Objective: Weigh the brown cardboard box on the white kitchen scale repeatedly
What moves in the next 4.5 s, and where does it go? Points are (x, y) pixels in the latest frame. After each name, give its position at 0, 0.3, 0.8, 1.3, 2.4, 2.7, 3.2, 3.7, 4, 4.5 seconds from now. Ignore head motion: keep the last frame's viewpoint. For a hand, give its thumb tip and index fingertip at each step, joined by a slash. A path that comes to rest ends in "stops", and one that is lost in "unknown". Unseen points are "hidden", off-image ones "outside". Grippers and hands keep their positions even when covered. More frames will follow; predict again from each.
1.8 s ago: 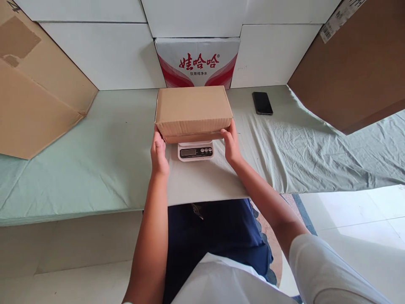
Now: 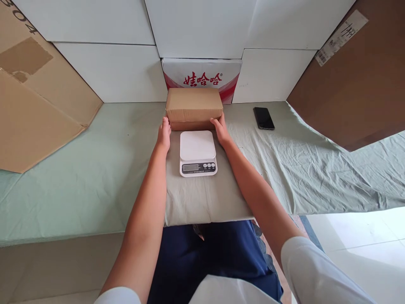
small brown cardboard box: (194, 108) (199, 113) (199, 130) (198, 130) (195, 110) (195, 110) (195, 111) (201, 126) (200, 129) (199, 129)
left hand: (162, 116)/(174, 111) (157, 151)/(169, 126) (157, 165)/(170, 141) (152, 163)/(163, 138) (150, 116)/(158, 115) (132, 118)/(144, 115) (165, 120)/(176, 116) (156, 162)/(171, 137) (159, 162)/(172, 139) (135, 159)/(152, 136)
right hand: (211, 116)/(214, 107) (224, 136)/(224, 119) (224, 151)/(223, 135) (229, 148)/(229, 127) (228, 112)/(230, 106) (244, 112)/(244, 108) (214, 119)/(214, 112) (226, 153)/(227, 132) (226, 154)/(225, 134) (239, 148)/(242, 126)

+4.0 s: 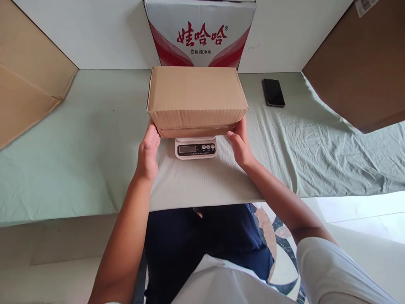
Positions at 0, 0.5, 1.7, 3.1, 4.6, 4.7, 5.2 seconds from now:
small brown cardboard box: (197, 101) (196, 101) (194, 79) (194, 77) (197, 98) stops
left hand: (146, 141)/(163, 114) (116, 137)/(138, 108) (151, 85)/(162, 81) (154, 82)/(165, 83) (149, 137)/(164, 113) stops
right hand: (228, 132)/(228, 109) (245, 125)/(250, 98) (224, 83)/(226, 75) (215, 88)/(216, 81) (226, 124)/(233, 95) (227, 124)/(233, 96) (227, 123)/(231, 98)

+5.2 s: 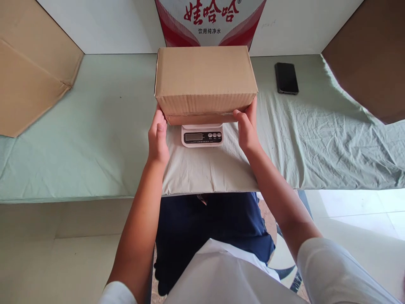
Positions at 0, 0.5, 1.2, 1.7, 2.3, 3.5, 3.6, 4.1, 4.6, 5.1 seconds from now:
small brown cardboard box: (206, 85) (207, 85) (202, 60) (201, 62) (201, 61) (208, 84) stops
left hand: (160, 123)/(170, 99) (152, 123)/(161, 96) (159, 62)/(171, 61) (92, 77)/(117, 62) (164, 68)/(175, 67) (159, 125)/(170, 97) (160, 123)/(170, 97) (162, 121)/(169, 97) (162, 120)/(170, 97) (154, 119)/(159, 92)

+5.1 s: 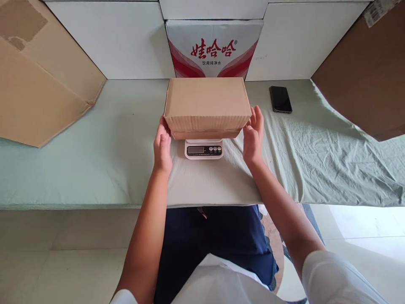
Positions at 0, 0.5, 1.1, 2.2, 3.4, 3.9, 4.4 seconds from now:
small brown cardboard box: (207, 108) (206, 108) (200, 82) (204, 87) (206, 105) stops
left hand: (162, 135)/(167, 112) (165, 138)/(172, 116) (169, 94)/(176, 90) (166, 94)/(174, 90) (168, 143)/(175, 119) (168, 138)/(176, 118) (144, 136)/(142, 114)
right hand: (249, 127)/(257, 107) (237, 129)/(234, 115) (226, 88)/(226, 81) (233, 94)/(230, 84) (235, 135)/(235, 112) (234, 133)/(233, 114) (274, 116)/(280, 97)

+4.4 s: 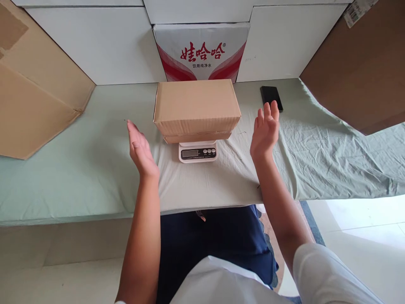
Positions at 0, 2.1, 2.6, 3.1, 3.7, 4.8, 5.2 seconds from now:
small brown cardboard box: (197, 111) (193, 89) (196, 83) (199, 109) (197, 110) (195, 73) (193, 86)
left hand: (135, 143)/(132, 120) (165, 100)/(174, 97) (158, 123)/(164, 100) (163, 147)/(169, 122) (163, 146)/(166, 121) (151, 84)/(167, 79) (163, 96)/(172, 92)
right hand: (265, 117)/(269, 98) (216, 94)/(215, 87) (223, 112)/(228, 87) (224, 136)/(229, 112) (225, 135)/(230, 110) (222, 88)/(228, 68) (220, 92)/(219, 82)

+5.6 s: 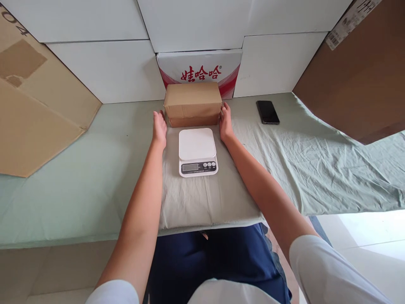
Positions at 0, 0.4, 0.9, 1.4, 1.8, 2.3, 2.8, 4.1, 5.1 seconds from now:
small brown cardboard box: (193, 104) (192, 104) (191, 110) (193, 127) (193, 128) (194, 127) (193, 127) (192, 100) (193, 104)
left hand: (154, 112)/(166, 107) (161, 111)/(172, 107) (145, 148)/(163, 125) (153, 163)/(164, 137) (156, 162)/(165, 138) (146, 160)/(153, 133) (152, 159)/(166, 138) (156, 105)/(168, 102) (161, 108)/(174, 108)

